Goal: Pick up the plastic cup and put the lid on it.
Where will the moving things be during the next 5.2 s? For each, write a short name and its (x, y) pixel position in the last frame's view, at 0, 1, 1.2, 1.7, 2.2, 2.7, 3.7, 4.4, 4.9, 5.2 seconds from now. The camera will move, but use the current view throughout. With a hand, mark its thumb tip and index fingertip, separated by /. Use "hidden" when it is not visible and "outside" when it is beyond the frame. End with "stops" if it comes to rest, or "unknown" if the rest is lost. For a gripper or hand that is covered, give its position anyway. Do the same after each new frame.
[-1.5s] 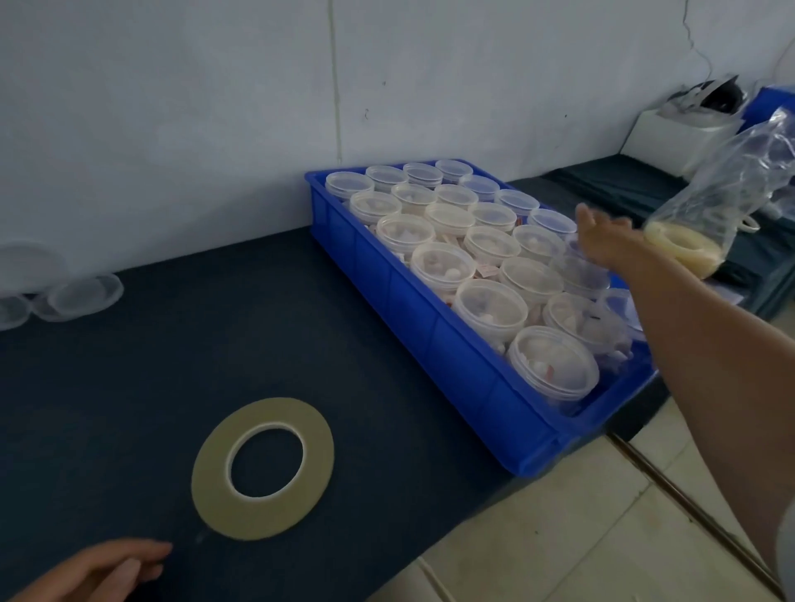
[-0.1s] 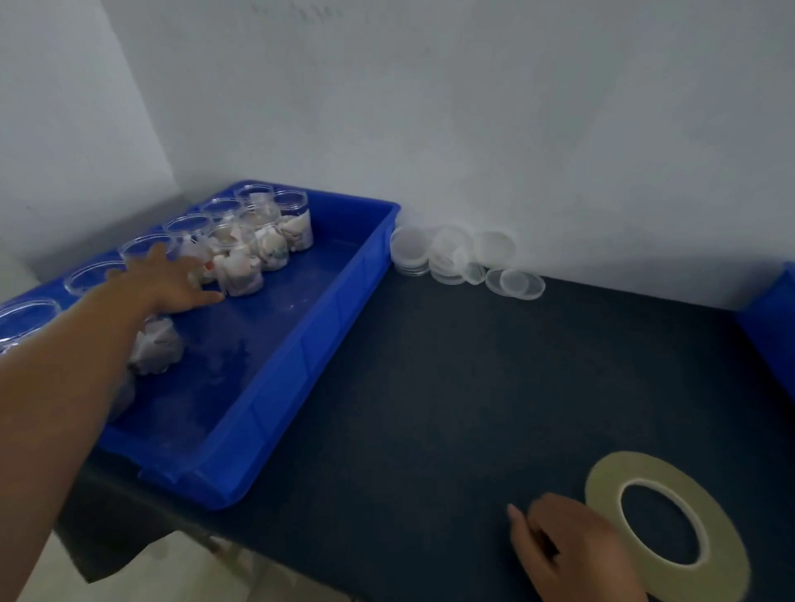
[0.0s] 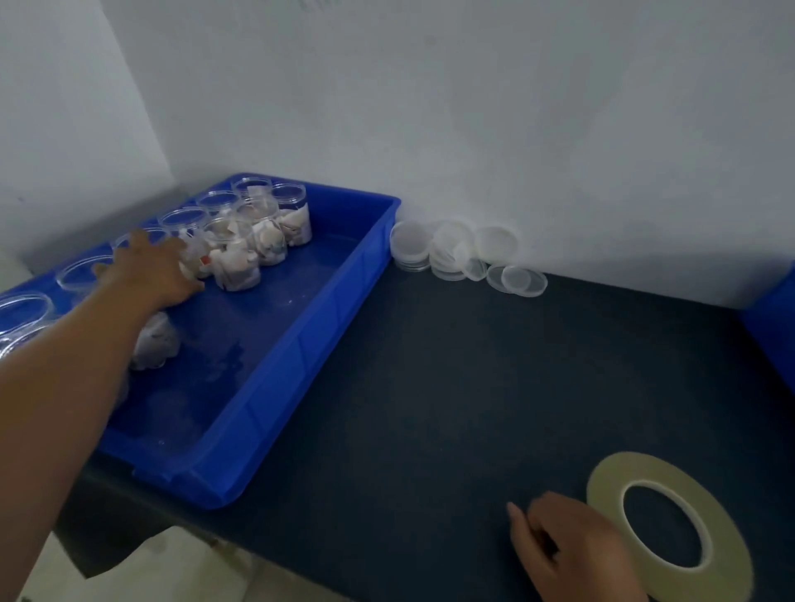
clear plastic cup of tea bags: (190, 254) (199, 278) (276, 261) (516, 452) (518, 443) (517, 442) (526, 480) (505, 476) (520, 476) (495, 496)
round translucent plastic lid: (470, 261) (470, 261) (470, 261) (470, 261) (478, 253) (449, 308) (529, 445) (528, 466) (524, 454) (529, 484)
left hand: (202, 287)/(174, 249) (191, 245)/(183, 256) (271, 246)/(265, 235) (547, 465)/(547, 437) (490, 262)/(474, 265) (427, 316)/(410, 298) (574, 505)/(565, 393) (534, 565)/(564, 497) (556, 509)/(555, 417) (562, 542)/(565, 505)
right hand: (510, 507)/(549, 553) (513, 510)/(550, 555) (510, 510)/(545, 555) (466, 482)/(530, 415) (457, 488)/(519, 414) (461, 484)/(535, 414) (465, 484)/(538, 420) (459, 494)/(501, 428) (460, 492)/(497, 437) (458, 508)/(493, 440)

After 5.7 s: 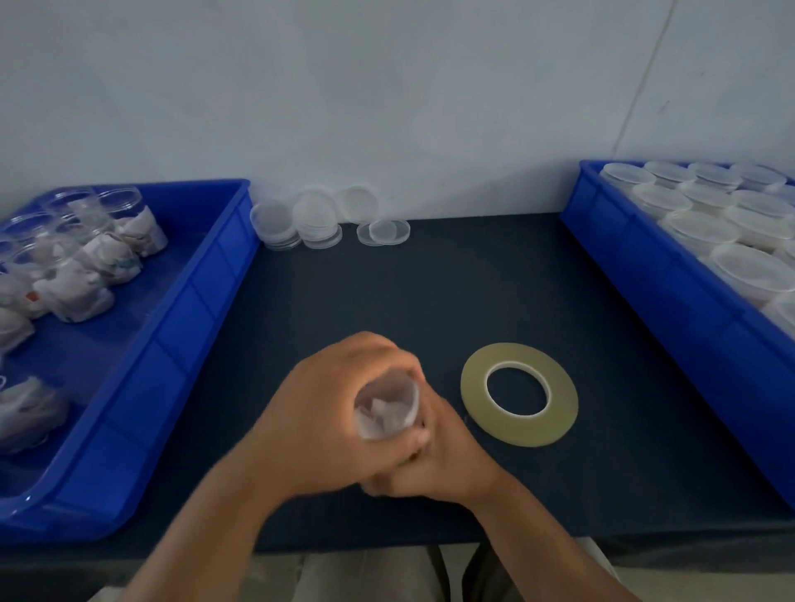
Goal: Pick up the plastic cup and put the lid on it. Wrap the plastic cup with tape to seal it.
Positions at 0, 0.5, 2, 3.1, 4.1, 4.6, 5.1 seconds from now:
clear plastic cup of tea bags: (385, 420) (404, 441) (370, 409) (371, 396) (381, 405) (389, 415) (397, 414)
round translucent plastic lid: (384, 402) (402, 428) (370, 395) (370, 381) (379, 360) (389, 364) (403, 363)
yellowish tape roll: (519, 393) (519, 393) (519, 393) (507, 435) (462, 394) (459, 388) (470, 389)
left hand: (430, 432)/(423, 377) (473, 456)/(390, 446) (400, 442)/(393, 353) (472, 437)/(473, 429) (404, 395)/(358, 347) (398, 383)/(373, 331) (410, 387)/(387, 322)
right hand: (361, 451)/(369, 379) (350, 474)/(363, 410) (411, 485)/(430, 373) (491, 476)/(501, 454) (444, 401)/(434, 408) (431, 387)/(426, 401) (436, 388)/(435, 396)

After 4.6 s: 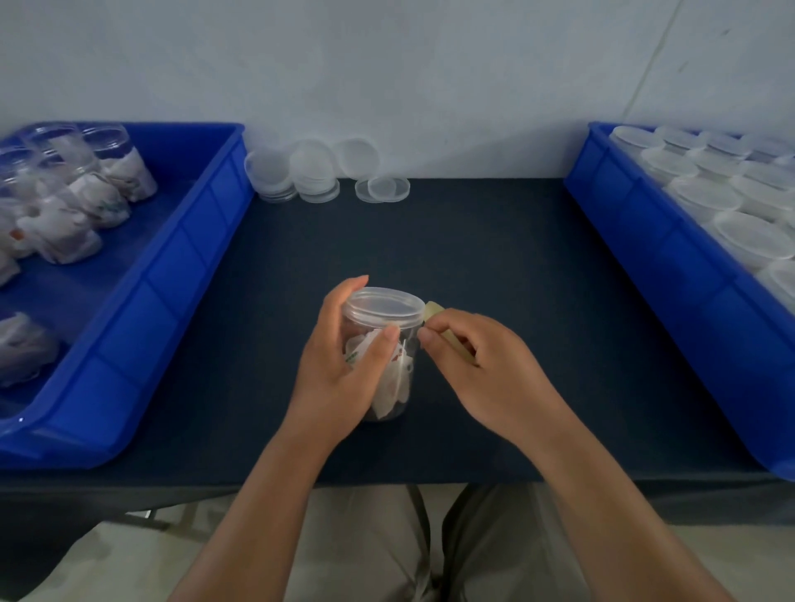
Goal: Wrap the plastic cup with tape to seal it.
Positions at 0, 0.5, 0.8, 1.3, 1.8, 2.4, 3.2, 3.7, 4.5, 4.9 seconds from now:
clear plastic cup of tea bags: (381, 356) (389, 356) (388, 355) (388, 358) (368, 378) (380, 408) (391, 392) (389, 422) (412, 389) (392, 406)
round translucent plastic lid: (384, 307) (398, 308) (398, 308) (397, 310) (383, 319) (397, 340) (399, 337) (403, 352) (418, 332) (406, 340)
yellowish tape roll: (452, 336) (463, 338) (461, 337) (461, 349) (462, 353) (463, 359) (474, 371) (476, 358) (481, 351) (476, 359)
left hand: (392, 327)/(369, 275) (403, 331)/(383, 267) (423, 343)/(391, 282) (437, 336)/(387, 290) (390, 328)/(376, 304) (389, 345)/(408, 344) (423, 358)/(386, 302) (394, 345)/(410, 340) (432, 338)/(401, 283) (389, 320)/(380, 287)
right hand: (425, 333)/(419, 347) (430, 334)/(427, 344) (427, 331)/(430, 351) (465, 291)/(433, 353) (451, 336)/(425, 333) (445, 358)/(426, 351) (434, 376)/(423, 335) (446, 373)/(434, 333) (430, 352)/(428, 336) (465, 355)/(447, 325)

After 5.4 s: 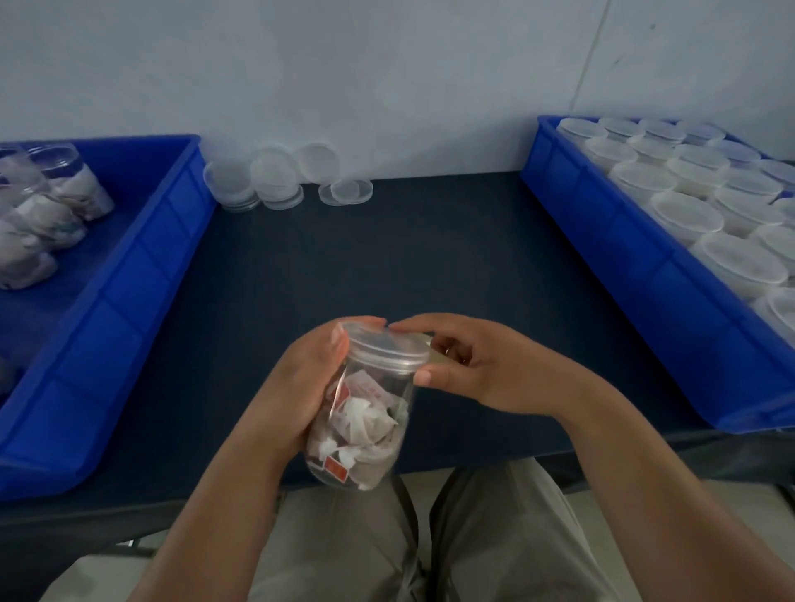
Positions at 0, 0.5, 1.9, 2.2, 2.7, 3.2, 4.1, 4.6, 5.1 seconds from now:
clear plastic cup of tea bags: (364, 410) (352, 403) (375, 390) (371, 402) (360, 407) (357, 397) (357, 381) (326, 382) (344, 386)
round translucent plastic lid: (383, 344) (357, 350) (381, 350) (376, 350) (366, 358) (366, 349) (370, 336) (322, 329) (340, 332)
yellowish tape roll: (442, 353) (433, 372) (440, 341) (438, 341) (443, 351) (442, 361) (495, 352) (514, 316) (475, 342)
left hand: (345, 315)/(377, 322) (384, 384)/(356, 310) (420, 423)/(378, 290) (405, 389)/(380, 298) (385, 378)/(374, 305) (387, 390)/(380, 313) (414, 378)/(377, 309) (356, 368)/(327, 267) (373, 363)/(341, 272)
right hand: (401, 365)/(384, 323) (399, 397)/(393, 341) (397, 392)/(415, 337) (401, 392)/(415, 316) (420, 381)/(408, 365) (418, 372)/(400, 362) (425, 354)/(413, 357) (470, 359)/(455, 343) (416, 357)/(407, 340)

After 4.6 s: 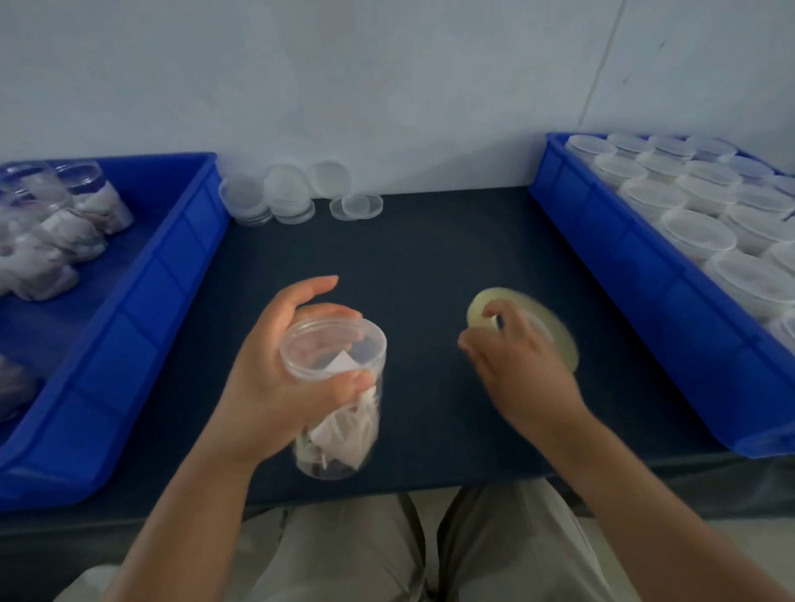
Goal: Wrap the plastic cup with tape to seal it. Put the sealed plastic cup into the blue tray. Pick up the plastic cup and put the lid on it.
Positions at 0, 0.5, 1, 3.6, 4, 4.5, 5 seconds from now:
clear plastic cup of tea bags: (335, 398) (356, 404) (362, 421) outside outside outside hidden
round translucent plastic lid: (333, 346) (353, 350) (360, 365) outside outside outside hidden
yellowish tape roll: (523, 333) (483, 358) (477, 361) stops
left hand: (365, 385)/(339, 285) (383, 381)/(352, 290) (393, 382)/(361, 296) unknown
right hand: (479, 375)/(463, 359) (425, 372)/(416, 355) (398, 391)/(395, 320) outside outside (651, 221)/(618, 248) (335, 400)/(365, 416)

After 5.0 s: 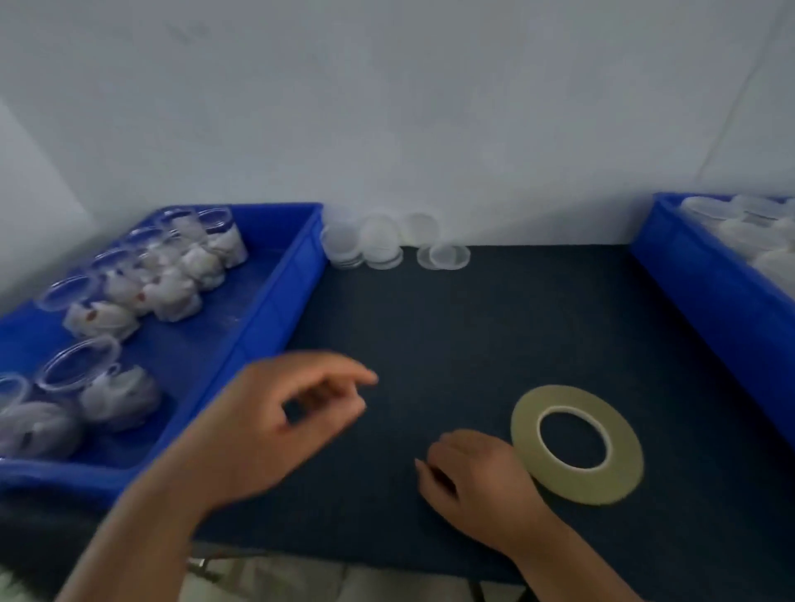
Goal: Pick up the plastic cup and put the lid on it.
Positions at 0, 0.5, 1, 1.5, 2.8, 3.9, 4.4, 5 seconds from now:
clear plastic cup of tea bags: (196, 259) (196, 259) (205, 258) (234, 272) (445, 385) (446, 415) (459, 419) (460, 425)
round translucent plastic lid: (450, 256) (450, 256) (450, 256) (450, 256) (452, 256) (440, 381) (444, 384) (451, 392)
left hand: (360, 400)/(379, 375) (232, 255)/(208, 230) (206, 257)/(198, 249) (249, 275)/(246, 269) (437, 286)/(454, 282) (457, 384)/(438, 322) (487, 424)/(484, 368) (492, 410)/(476, 406)
right hand: (419, 461)/(450, 483) (420, 463)/(447, 481) (423, 451)/(447, 473) (420, 453)/(445, 475) (410, 448)/(444, 366) (403, 450)/(443, 381) (409, 446)/(438, 381) (402, 445)/(431, 388)

